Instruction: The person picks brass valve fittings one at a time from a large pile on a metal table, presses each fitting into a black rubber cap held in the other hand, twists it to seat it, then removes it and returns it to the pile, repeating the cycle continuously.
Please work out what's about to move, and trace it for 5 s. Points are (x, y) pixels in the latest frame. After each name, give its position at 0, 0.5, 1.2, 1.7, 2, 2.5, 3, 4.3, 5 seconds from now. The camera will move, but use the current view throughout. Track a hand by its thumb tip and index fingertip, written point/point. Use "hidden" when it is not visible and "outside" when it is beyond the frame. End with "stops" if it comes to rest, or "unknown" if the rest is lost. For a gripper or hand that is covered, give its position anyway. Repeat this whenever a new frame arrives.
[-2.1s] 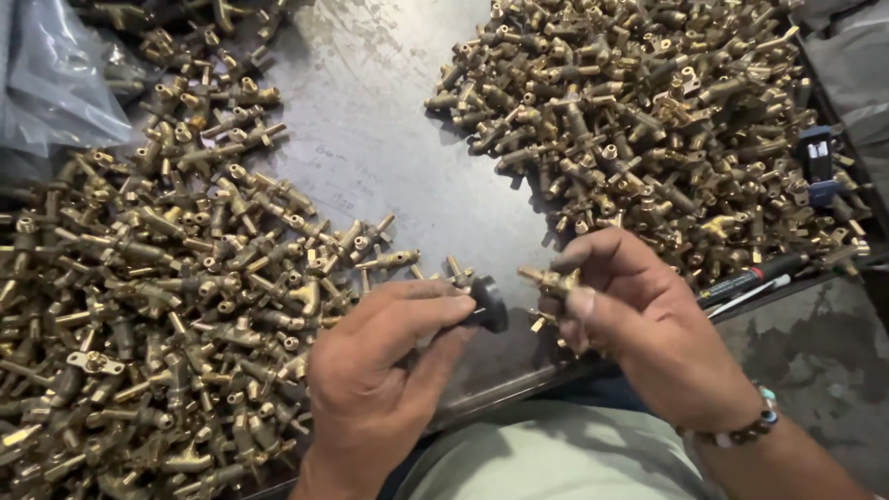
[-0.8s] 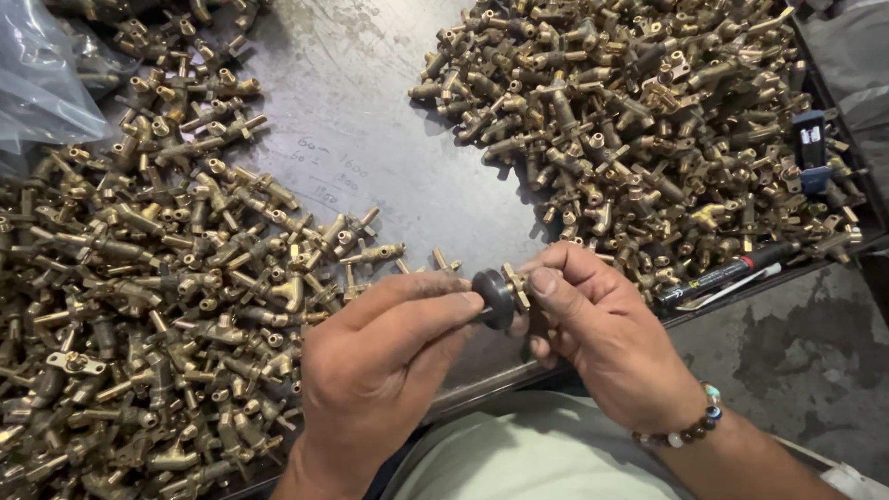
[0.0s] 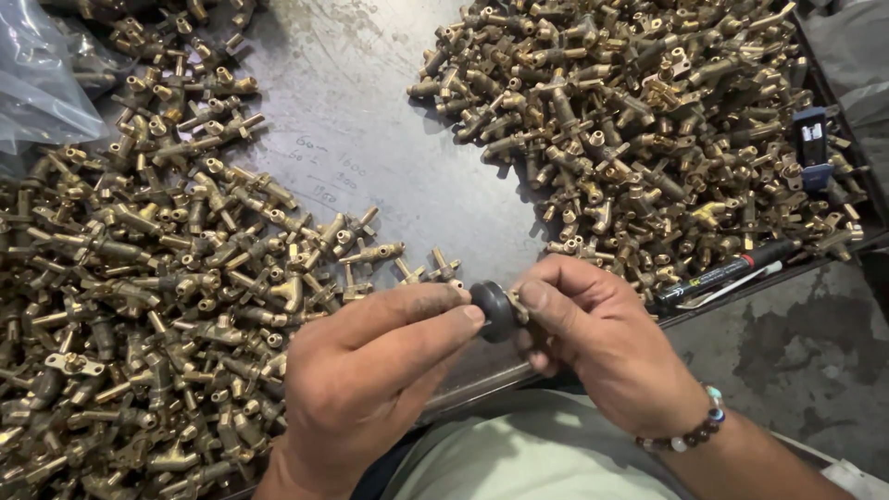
black rubber cap: (492, 311) (470, 319) (483, 329) (482, 330) (330, 309) (333, 314) (346, 305) (301, 300) (363, 298)
brass valve fitting: (520, 307) (510, 314) (515, 322) (510, 325) (365, 337) hidden hidden hidden hidden
left hand: (463, 331)/(467, 310) (449, 343)/(440, 314) (452, 344)/(448, 321) (454, 356)/(464, 334) (331, 336)/(308, 326) (326, 336)/(304, 329) (334, 328)/(312, 312) (303, 321)/(280, 307) (351, 323)/(327, 303)
right hand: (537, 286)/(524, 305) (522, 326)/(511, 300) (529, 325)/(514, 314) (522, 299)/(523, 331) (455, 317)/(438, 228) (365, 353)/(296, 232) (496, 250)/(489, 171) (378, 291)/(367, 250) (457, 245)/(455, 214)

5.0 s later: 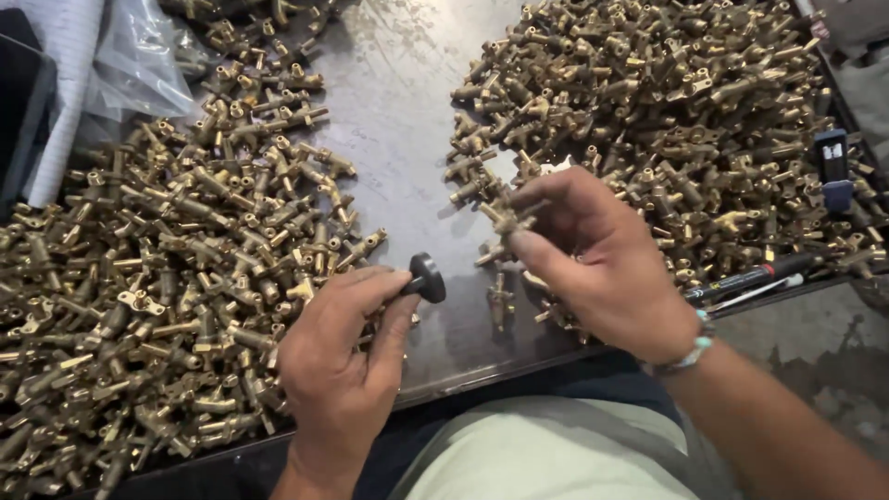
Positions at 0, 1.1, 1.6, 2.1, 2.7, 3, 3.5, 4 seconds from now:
black rubber cap: (425, 278) (486, 305) (443, 267) (416, 266) (447, 272) (481, 288) (498, 300) (522, 323)
brass valve fitting: (508, 222) (521, 301) hidden hidden hidden hidden hidden hidden
brass valve fitting: (497, 253) (497, 253) (497, 253) (485, 250) (501, 242) (535, 266) (527, 306) (547, 319)
left hand: (410, 300)/(394, 276) (464, 306)/(466, 293) (432, 296)/(424, 272) (403, 295)/(389, 265) (434, 295)/(421, 270) (461, 313)/(455, 287) (476, 322)/(476, 299) (503, 346)/(501, 315)
right hand: (515, 240)/(516, 212) (536, 309)/(521, 286) (534, 261)/(525, 277) (498, 276)/(480, 240) (504, 255)/(519, 239) (557, 260)/(545, 249) (530, 339)/(531, 287) (548, 336)/(539, 298)

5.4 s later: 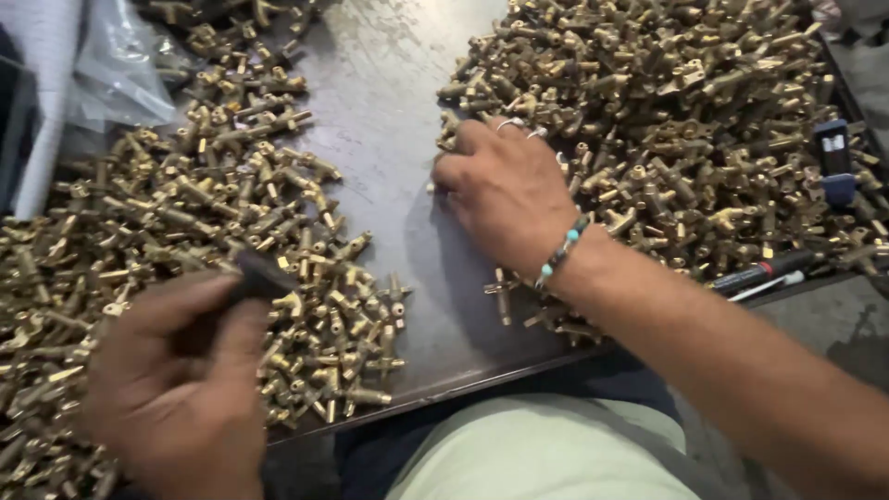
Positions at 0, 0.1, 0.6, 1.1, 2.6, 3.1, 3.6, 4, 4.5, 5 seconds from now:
black rubber cap: (261, 275) (321, 288) (461, 286) (499, 287) (302, 269) (441, 274) (502, 271) (516, 280) (498, 282) (368, 248)
brass valve fitting: (442, 185) (442, 182) (521, 224) (522, 277) hidden hidden hidden hidden hidden hidden
brass valve fitting: hidden hidden (497, 193) (497, 193) (497, 193) (498, 189) (530, 272) (541, 281) (531, 278) (438, 252)
left hand: (257, 304)/(225, 293) (299, 309)/(277, 292) (439, 307)/(433, 282) (480, 310)/(473, 285) (294, 292)/(265, 278) (426, 297)/(416, 271) (482, 291)/(481, 261) (499, 299)/(494, 267) (476, 293)/(476, 269) (377, 277)/(355, 250)
right hand: (445, 194)/(442, 174) (445, 192)/(449, 174) (519, 234)/(530, 224) (556, 240)/(543, 253) (455, 222)/(464, 164) (502, 213)/(513, 189) (535, 287)/(530, 258) (541, 298)/(535, 269) (543, 299)/(536, 271) (486, 257)/(465, 221)

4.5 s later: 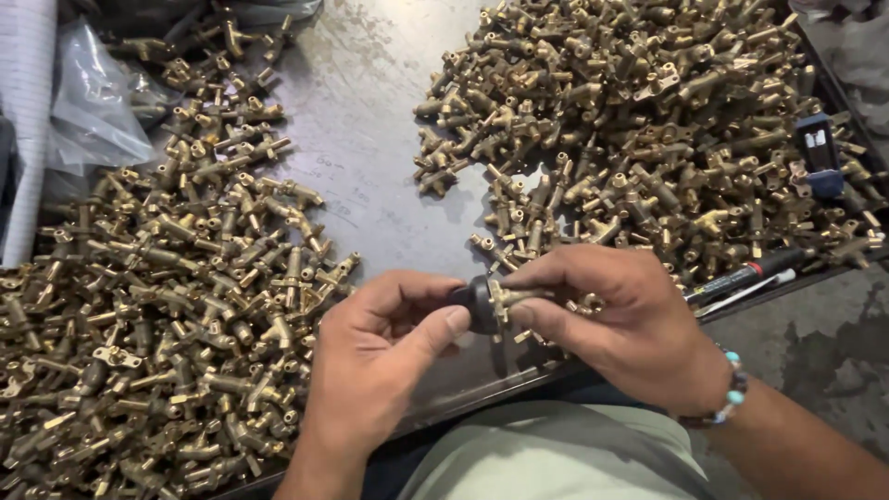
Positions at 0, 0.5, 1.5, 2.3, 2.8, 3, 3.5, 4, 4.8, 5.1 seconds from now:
black rubber cap: (478, 304) (341, 285) (417, 290) (454, 278) (440, 292) (433, 307) (242, 300) (268, 284) (455, 265) (457, 260)
brass valve fitting: (508, 300) (412, 282) hidden hidden hidden hidden hidden hidden hidden hidden
brass valve fitting: (436, 179) (436, 179) (461, 183) (484, 266) (468, 286) (465, 303) hidden hidden hidden hidden
brass valve fitting: hidden hidden hidden (456, 169) (456, 169) (456, 169) (460, 167) (443, 167) (482, 256) (488, 257)
left hand: (456, 318)/(455, 293) (353, 312)/(328, 288) (406, 312)/(389, 289) (435, 297)/(430, 273) (418, 317)/(413, 285) (408, 335)/(408, 314) (227, 319)/(209, 307) (252, 298)/(230, 275) (431, 281)/(430, 257) (431, 276)/(431, 252)
right hand: (522, 320)/(514, 292) (460, 284)/(438, 248) (449, 209)/(460, 188) (486, 248)/(490, 281) (471, 291)/(473, 301) (467, 280)/(480, 317) (446, 181)/(439, 147) (468, 170)/(465, 168) (490, 242)/(469, 257) (506, 227)/(494, 252)

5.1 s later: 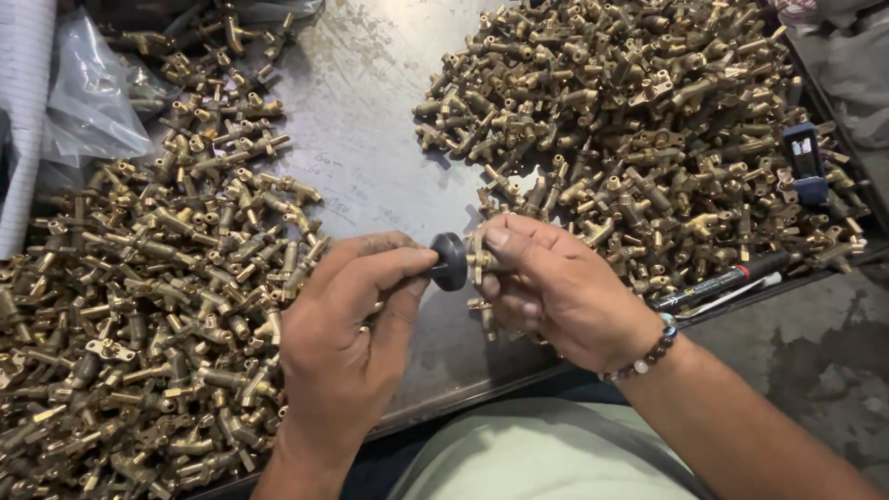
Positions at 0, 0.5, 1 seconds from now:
left hand: (423, 277)/(423, 253) (440, 289)/(433, 264) (419, 285)/(413, 261)
right hand: (497, 230)/(486, 255) (493, 245)/(480, 273) (484, 277)/(471, 261)

